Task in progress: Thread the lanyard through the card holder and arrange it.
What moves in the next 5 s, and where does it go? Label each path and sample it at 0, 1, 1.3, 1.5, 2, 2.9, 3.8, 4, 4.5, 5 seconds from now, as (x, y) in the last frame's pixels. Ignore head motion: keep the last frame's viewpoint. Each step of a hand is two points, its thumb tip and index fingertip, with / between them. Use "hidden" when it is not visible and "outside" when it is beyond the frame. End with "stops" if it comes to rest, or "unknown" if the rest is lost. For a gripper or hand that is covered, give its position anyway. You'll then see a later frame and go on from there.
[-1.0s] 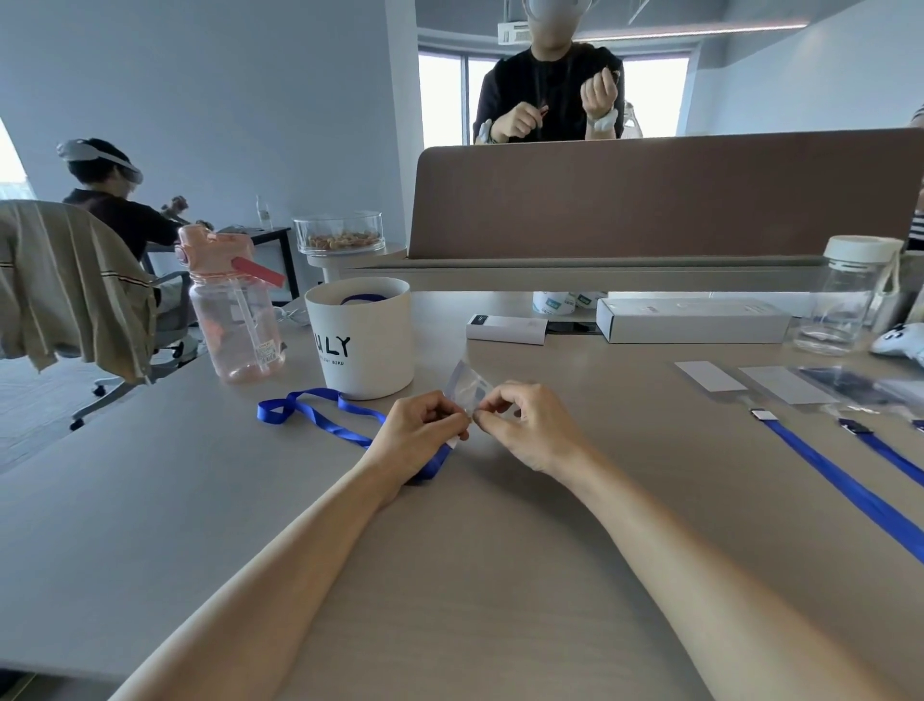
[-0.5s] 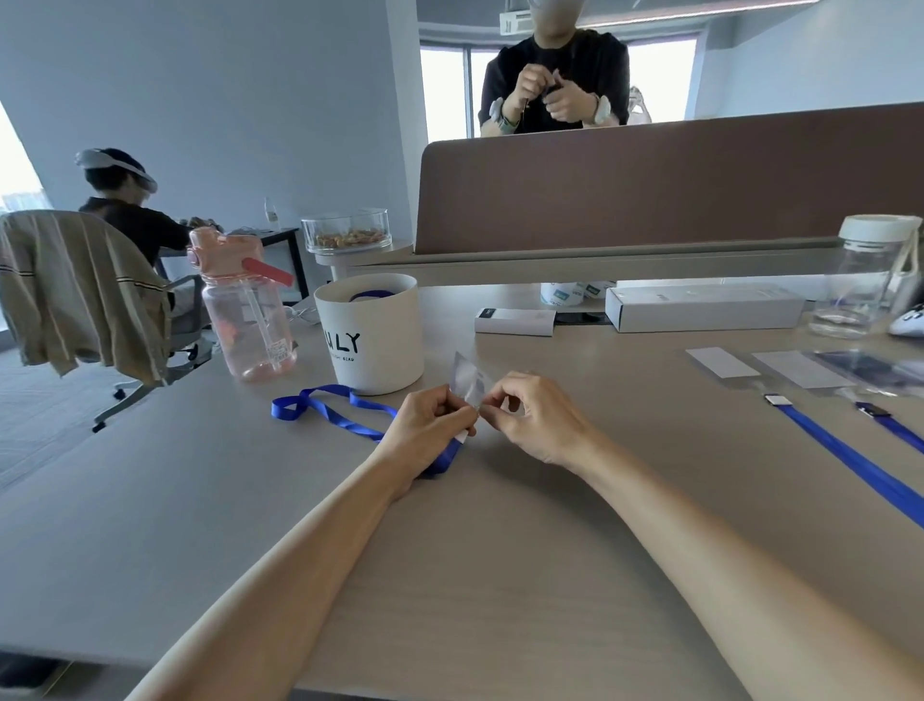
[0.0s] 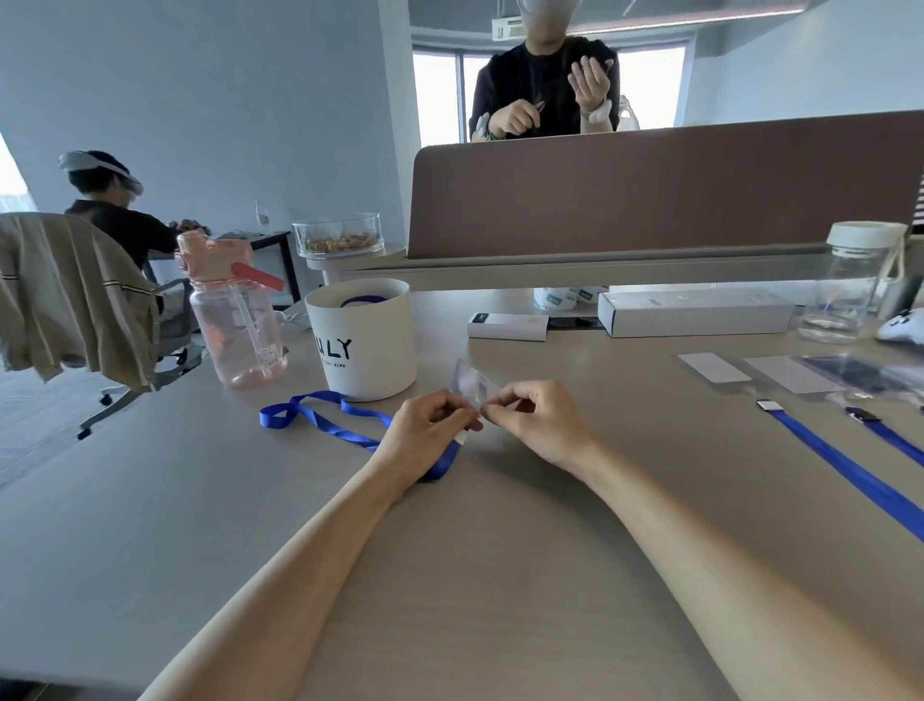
clear plastic card holder: (471, 384) (484, 387) (484, 382) (488, 380) (485, 378) (493, 381) (755, 347) (763, 336) (642, 367) (678, 373)
blue lanyard: (341, 429) (337, 430) (340, 431) (341, 431) (340, 431) (338, 430) (491, 443) (519, 440) (697, 486) (712, 508)
left hand: (471, 408)/(479, 415) (473, 414)/(475, 426) (470, 420)/(473, 432) (476, 421)/(477, 432) (472, 419)/(475, 419) (477, 410)/(474, 422) (696, 379)/(711, 389) (720, 363)/(727, 376) (640, 363)/(609, 366) (691, 400)/(682, 408)
right hand: (482, 408)/(484, 418) (481, 413)/(478, 421) (479, 415)/(482, 427) (483, 413)/(488, 425) (479, 409)/(486, 415) (490, 402)/(491, 412) (747, 398)/(748, 390) (742, 396)/(731, 384) (804, 438)/(769, 428) (828, 460)/(793, 434)

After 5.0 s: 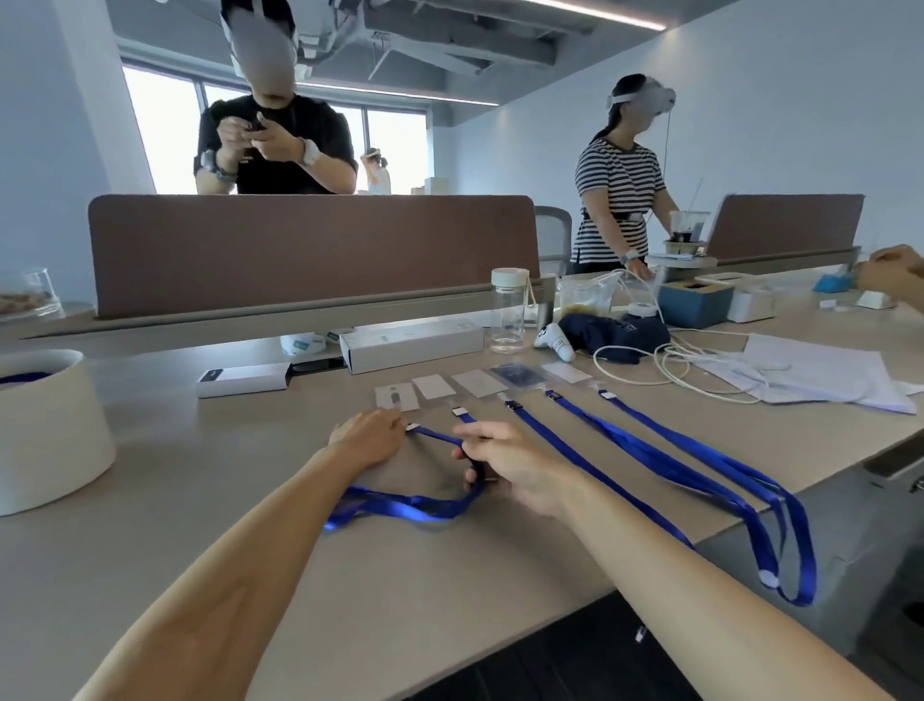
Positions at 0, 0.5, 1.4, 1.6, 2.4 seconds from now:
blue lanyard: (416, 506) (507, 555) (551, 514) (549, 525) (497, 525)
left hand: (398, 419)/(398, 427) (445, 443)/(453, 432) (458, 453)/(459, 445) (450, 448)/(458, 446) (425, 474)/(439, 455)
right hand: (467, 447)/(451, 432) (536, 490)/(517, 472) (666, 534)/(637, 470) (644, 529)/(615, 486) (473, 482)/(505, 508)

